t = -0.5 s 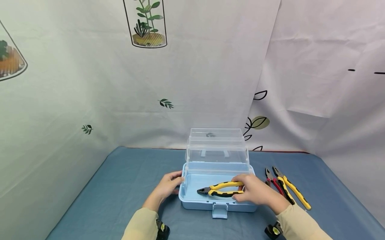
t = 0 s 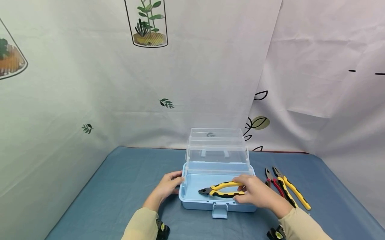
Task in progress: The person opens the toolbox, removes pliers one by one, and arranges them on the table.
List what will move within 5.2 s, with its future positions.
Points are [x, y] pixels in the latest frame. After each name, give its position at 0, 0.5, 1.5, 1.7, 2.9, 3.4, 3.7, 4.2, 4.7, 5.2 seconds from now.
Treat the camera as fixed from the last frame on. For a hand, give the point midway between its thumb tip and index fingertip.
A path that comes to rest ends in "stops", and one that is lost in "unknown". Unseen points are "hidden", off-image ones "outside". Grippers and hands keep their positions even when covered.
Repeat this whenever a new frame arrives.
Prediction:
yellow and black pliers: [223, 190] [225, 189] [229, 185] [230, 182] [237, 176] [238, 177] [236, 177] [235, 178] [236, 178] [242, 175]
right hand: [231, 193] [234, 193] [242, 189] [243, 188] [249, 183] [248, 185] [247, 186] [246, 189] [246, 187] [251, 187]

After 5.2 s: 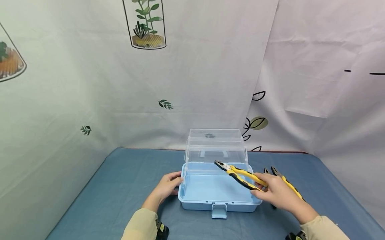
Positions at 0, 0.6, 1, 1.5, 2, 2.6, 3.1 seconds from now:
yellow and black pliers: [241, 175] [250, 175] [257, 175] [266, 174] [273, 174] [279, 173] hidden
right hand: [250, 187] [261, 185] [267, 185] [275, 185] [282, 187] [289, 187] unknown

